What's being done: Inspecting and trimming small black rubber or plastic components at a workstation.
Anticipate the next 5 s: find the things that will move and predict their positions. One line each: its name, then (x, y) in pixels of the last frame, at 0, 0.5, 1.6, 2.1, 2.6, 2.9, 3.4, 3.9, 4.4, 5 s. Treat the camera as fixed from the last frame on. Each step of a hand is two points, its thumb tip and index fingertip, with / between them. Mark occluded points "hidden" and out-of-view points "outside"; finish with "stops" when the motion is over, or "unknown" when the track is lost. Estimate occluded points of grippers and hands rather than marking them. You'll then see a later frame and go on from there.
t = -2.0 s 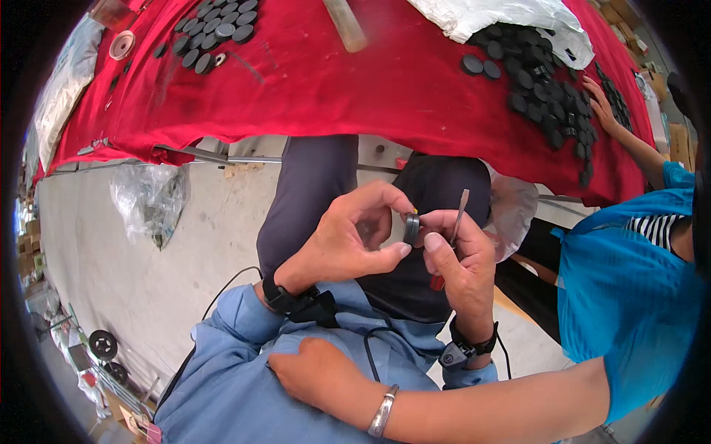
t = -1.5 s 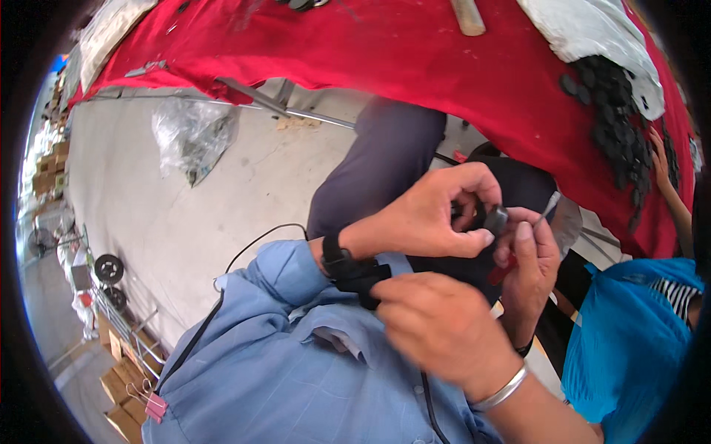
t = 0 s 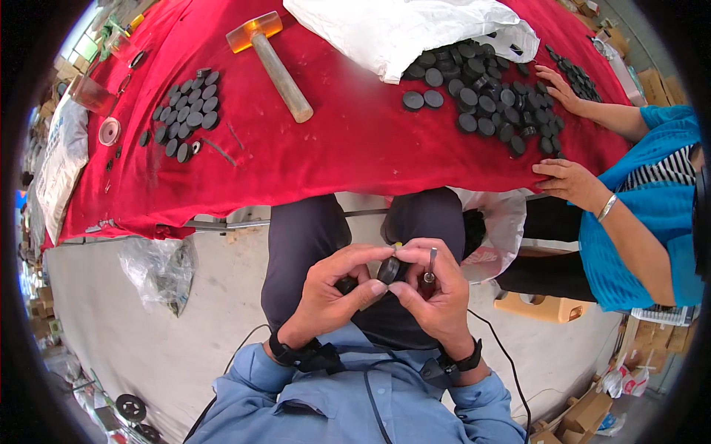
red-handled screwdriver: (430, 272) (422, 288) (424, 276) (426, 281) (424, 285) (429, 273) (431, 274) (432, 274) (434, 292) (434, 282)
round black cap: (390, 270) (390, 279) (387, 277) (406, 274) (401, 277) (395, 272) (398, 267) (401, 263) (390, 290) (393, 282)
left hand: (379, 286)/(385, 252) (381, 295)/(382, 267) (373, 291)/(379, 264) (382, 285)/(387, 262) (381, 285)/(386, 269) (379, 282)/(381, 265) (382, 285)/(383, 262) (389, 285)/(384, 269) (385, 299)/(389, 282) (390, 301)/(383, 284)
right hand: (395, 287)/(403, 252) (392, 294)/(399, 263) (403, 286)/(396, 253) (397, 279)/(399, 261) (395, 286)/(400, 265) (404, 282)/(405, 268) unknown

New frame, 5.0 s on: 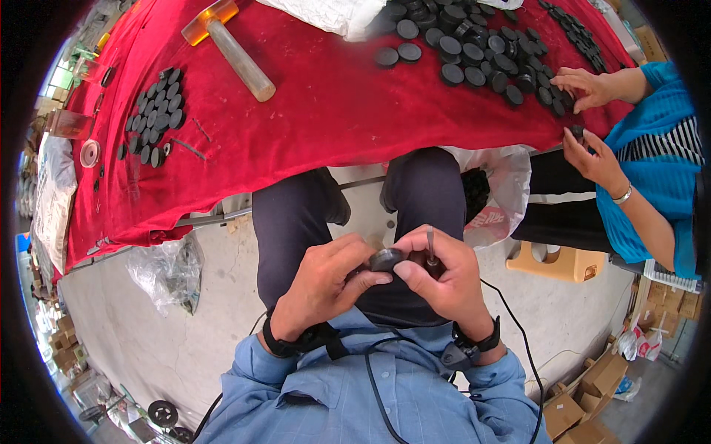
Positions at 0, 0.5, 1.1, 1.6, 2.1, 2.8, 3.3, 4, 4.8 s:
red-handled screwdriver: (431, 258) (416, 264) (407, 266) (427, 251) (431, 242) (504, 222) (414, 258) (437, 275) (435, 252)
round black cap: (386, 260) (399, 243) (390, 244) (389, 244) (386, 243) (481, 210) hidden hidden hidden
round black cap: hidden (340, 264) (342, 261) (344, 263) (340, 262) (358, 251) (376, 246) (401, 261) (395, 250)
left hand: (386, 281)/(376, 263) (381, 268)/(381, 227) (374, 263)/(375, 230) (377, 262)/(377, 235) (377, 260)/(374, 233) (339, 224)/(380, 211) (342, 243)/(384, 202) (390, 272)/(385, 254) (385, 271)/(382, 235)
right hand: (398, 270)/(398, 248) (418, 242)/(392, 245) (409, 243)/(384, 250) (410, 254)/(398, 227) (409, 248)/(405, 235) (481, 225)/(488, 202) (381, 263)/(391, 239) (405, 265)/(409, 245) (413, 250)/(409, 229)

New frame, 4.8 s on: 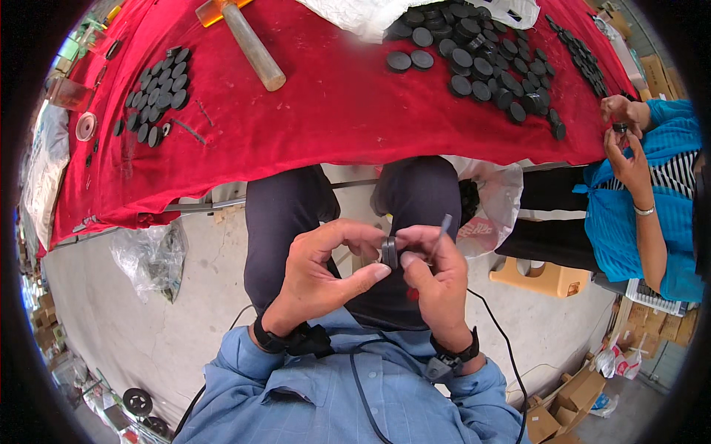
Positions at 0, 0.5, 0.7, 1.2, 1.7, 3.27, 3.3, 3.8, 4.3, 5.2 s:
red-handled screwdriver: (429, 258) (435, 245) (432, 244) (419, 250) (418, 254) (438, 250) (431, 251) (471, 247) (479, 253) (427, 220)
round black cap: (390, 252) (388, 250) (388, 248) (386, 243) (238, 173) hidden hidden hidden hidden hidden
left hand: (379, 272)/(378, 237) (379, 269)/(377, 233) (378, 266)/(376, 232) (380, 263)/(379, 226) (241, 188)/(237, 164) (364, 313)/(364, 306) (364, 315)/(364, 308) (350, 309)/(353, 300) (357, 303)/(358, 295) (230, 173)/(219, 162)
right hand: (407, 253)/(405, 232) (419, 252)/(411, 242) (410, 248)/(406, 230) (397, 257)/(392, 226) (402, 253)/(394, 239) (425, 241)/(421, 235) (421, 241)/(417, 235) (463, 234)/(459, 225) (492, 230)/(481, 217) (412, 205)/(415, 204)

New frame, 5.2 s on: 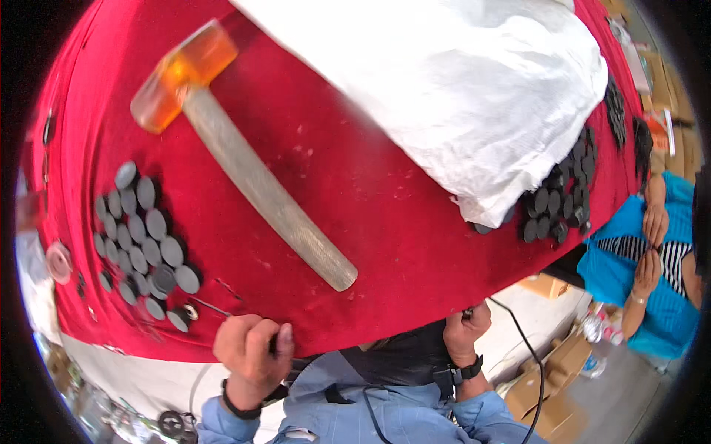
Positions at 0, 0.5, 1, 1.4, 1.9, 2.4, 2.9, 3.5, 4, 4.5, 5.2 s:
red-handled screwdriver: (467, 315) (432, 367) (412, 336) (413, 390) (409, 394) (404, 405) (404, 396) (403, 386) (410, 415) (421, 437) (374, 368)
round black cap: hidden hidden (366, 200) (366, 200) (366, 200) (368, 202) (378, 244) (399, 334) (401, 413) outside (314, 376)
round black cap: hidden hidden (381, 233) (381, 233) (381, 233) (381, 233) (377, 231) (410, 334) (414, 407) (421, 431) (352, 366)
beige plastic stool: (418, 352) (418, 352) (400, 347) (377, 369) (386, 360) (383, 360) (379, 358) (380, 372) (384, 377) stops
left hand: (285, 324)/(273, 326) (258, 311)/(253, 314) (227, 300)/(220, 304) (291, 364)/(285, 360) (359, 208)/(372, 199) (367, 206)/(368, 200) (374, 233)/(380, 224) (397, 334)/(418, 329) (400, 405)/(427, 402) (410, 430)/(424, 430) (316, 371)/(317, 359)
right hand: (453, 298)/(455, 298) (424, 362)/(428, 356) (400, 336)/(413, 331) (405, 385)/(403, 387) (407, 390)/(406, 389) (406, 398)/(405, 396) (406, 397)/(405, 394) (403, 385)/(408, 382) (404, 409)/(421, 404) (414, 428)/(433, 427) (358, 372)/(364, 363)

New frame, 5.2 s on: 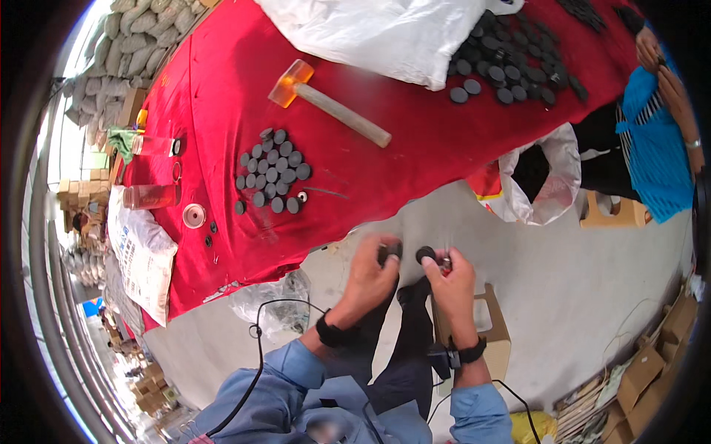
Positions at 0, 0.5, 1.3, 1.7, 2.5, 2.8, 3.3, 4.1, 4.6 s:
red-handled screwdriver: (447, 262) (379, 204) (370, 176) (331, 156) stops
round black cap: (390, 253) (314, 204) (300, 176) (300, 176) (300, 176) hidden hidden hidden hidden
round black cap: (425, 255) (349, 203) (319, 182) (319, 196) (414, 245) hidden hidden hidden hidden
left hand: (394, 257)/(393, 241) (325, 208)/(320, 190) (328, 197)/(313, 171) (330, 216)/(305, 188) (405, 251)/(404, 240) (425, 288)/(422, 278) (377, 439)/(400, 404) outside outside
right hand: (430, 261)/(437, 257) (353, 214)/(357, 201) (358, 191)/(360, 165) (319, 210)/(324, 184) (423, 254)/(425, 240) (534, 238)/(542, 227) (487, 422)/(473, 418) outside outside

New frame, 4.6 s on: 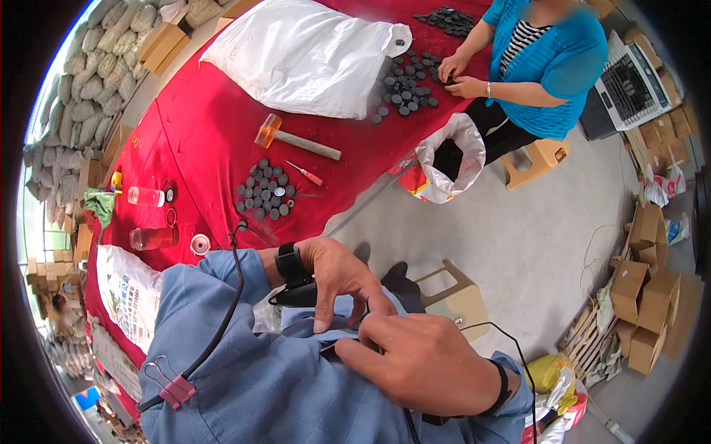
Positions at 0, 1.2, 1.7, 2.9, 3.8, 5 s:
folded banknote: hidden (435, 251) (438, 254) (425, 258) (423, 279) (361, 356)
left hand: (313, 336)/(378, 345) (426, 278)/(449, 248) (439, 247)/(445, 236) (429, 250)/(429, 260) (393, 272)/(396, 255) (277, 343)/(302, 347)
right hand: (369, 367)/(355, 349) (463, 255)/(465, 262) (463, 261)/(463, 258) (443, 279)/(439, 267) (439, 285)/(440, 281) (386, 376)/(392, 371)

